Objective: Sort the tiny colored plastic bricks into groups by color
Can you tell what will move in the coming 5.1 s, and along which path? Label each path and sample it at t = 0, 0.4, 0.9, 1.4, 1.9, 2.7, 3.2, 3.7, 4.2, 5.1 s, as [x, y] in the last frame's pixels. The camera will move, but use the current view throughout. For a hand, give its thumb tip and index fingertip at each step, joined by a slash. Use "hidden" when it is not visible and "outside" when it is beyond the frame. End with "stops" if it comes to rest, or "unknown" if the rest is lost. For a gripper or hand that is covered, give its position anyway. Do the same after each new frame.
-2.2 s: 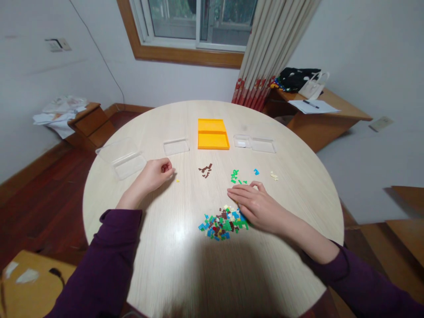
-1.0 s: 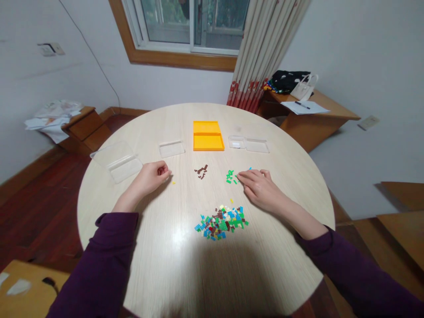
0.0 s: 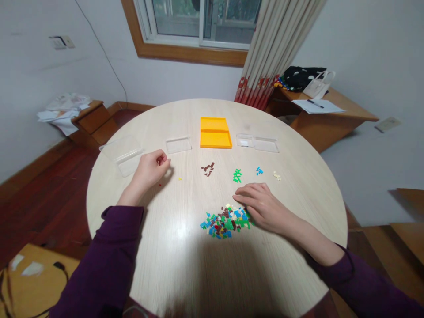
small yellow brick: [234, 197] [183, 183] [183, 180] stops
small blue brick: hidden hidden hidden [210, 213] [211, 215] [257, 177] [258, 174] [258, 174] [258, 174] hidden
small cream brick: hidden hidden hidden hidden hidden [230, 206] [231, 205] [238, 190] [271, 180] [271, 180]
right hand: [244, 202]/[230, 201] [189, 186]/[189, 190] [199, 187]/[193, 189] [220, 212]/[211, 215] [222, 216]/[211, 218] [266, 183]/[252, 181] [246, 204]/[232, 205] [246, 194]/[235, 195] [280, 184]/[269, 182] [264, 181]/[253, 181]

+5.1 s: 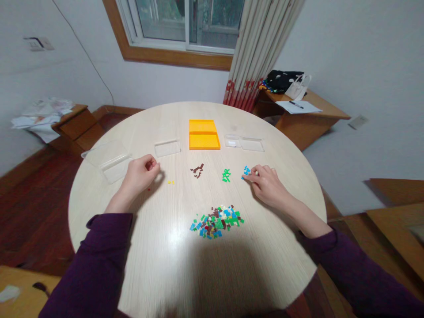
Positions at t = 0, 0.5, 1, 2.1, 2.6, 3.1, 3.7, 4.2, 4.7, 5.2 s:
small brown brick: hidden [231, 207] hidden [201, 175] [200, 173] hidden hidden hidden hidden hidden
small brown brick: hidden hidden hidden hidden hidden hidden [205, 199] [200, 185] [198, 178] hidden
small brown brick: hidden hidden hidden hidden hidden hidden [215, 207] [215, 207] [215, 207] [199, 178]
right hand: [252, 179]/[242, 180] [247, 197]/[236, 196] [246, 204]/[232, 202] [207, 178]/[201, 181] [218, 204]/[207, 207] [221, 197]/[209, 200] [215, 198]/[205, 201] [211, 188]/[200, 188] [229, 208]/[215, 211] [208, 183]/[200, 183]

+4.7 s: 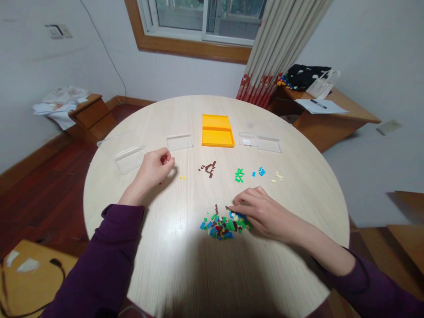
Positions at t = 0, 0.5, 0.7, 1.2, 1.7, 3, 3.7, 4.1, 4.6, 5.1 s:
small brown brick: [227, 208] [212, 175] [211, 170] hidden hidden hidden hidden hidden hidden hidden
small brown brick: [217, 210] [217, 210] [217, 210] [213, 190] [210, 174] hidden hidden hidden hidden hidden
small brown brick: [216, 206] [216, 206] [216, 206] [216, 206] [217, 201] [211, 174] stops
small green brick: hidden hidden hidden hidden hidden hidden [210, 199] [232, 185] [237, 180] hidden
small green brick: hidden hidden hidden hidden hidden hidden [207, 213] [207, 213] [207, 213] [222, 195]
right hand: [242, 210]/[227, 211] [221, 181]/[212, 180] [226, 193]/[213, 192] [224, 194]/[212, 194] [231, 204]/[218, 203] [216, 177]/[210, 180] [221, 204]/[210, 202] [241, 192]/[230, 189] [228, 215]/[213, 214] [234, 200]/[223, 198]

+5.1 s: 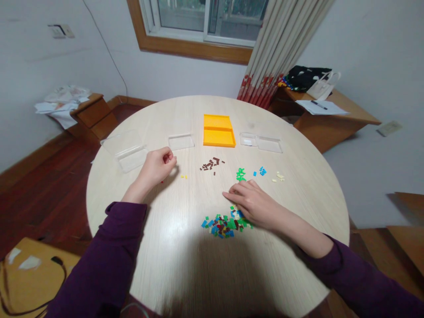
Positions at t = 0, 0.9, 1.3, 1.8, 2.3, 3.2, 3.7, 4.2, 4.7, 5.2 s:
small green brick: [223, 194] [236, 185] hidden hidden hidden hidden hidden hidden hidden hidden
small green brick: [207, 217] [206, 219] [240, 183] [242, 182] [242, 182] hidden hidden hidden hidden hidden
right hand: [235, 199]/[224, 198] [219, 224]/[209, 223] [247, 187]/[238, 188] [239, 220]/[226, 223] [238, 214]/[226, 216] [240, 207]/[229, 211] [249, 182]/[240, 184] [236, 170]/[228, 173] [238, 202]/[226, 206] [231, 209]/[219, 212]

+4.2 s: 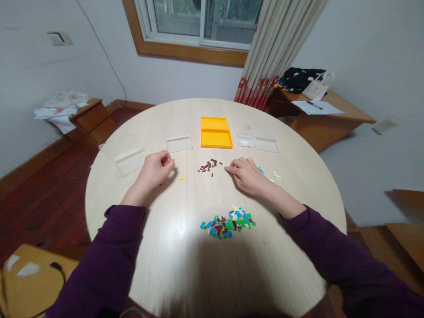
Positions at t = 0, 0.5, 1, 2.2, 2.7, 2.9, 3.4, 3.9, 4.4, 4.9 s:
small green brick: hidden hidden hidden [228, 210] [231, 185] [239, 182] [239, 183] hidden hidden hidden
small green brick: hidden hidden hidden [214, 214] [214, 214] [214, 214] [212, 216] [218, 211] [241, 179] [241, 178]
right hand: [234, 171]/[226, 174] [235, 203]/[224, 207] [229, 210]/[217, 213] [241, 209]/[228, 212] [239, 188]/[230, 189] [247, 183]/[238, 184] [225, 216]/[214, 218] [232, 211]/[218, 212] [249, 184]/[239, 183] [242, 220]/[228, 221]

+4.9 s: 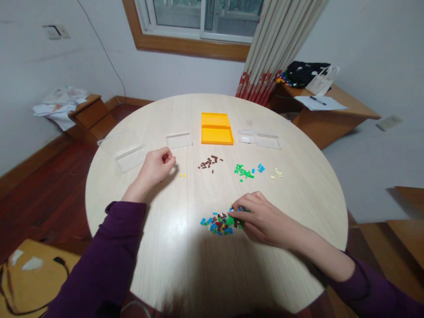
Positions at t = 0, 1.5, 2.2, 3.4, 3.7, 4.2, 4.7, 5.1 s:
small blue brick: [230, 213] [241, 188] [259, 167] [259, 168] hidden hidden hidden hidden
right hand: [243, 217]/[228, 217] [250, 191]/[239, 191] [266, 170]/[256, 170] [279, 167]/[270, 160] [268, 172]/[261, 165] [267, 170]/[258, 164] [228, 175]/[226, 160] [247, 163]/[237, 154]

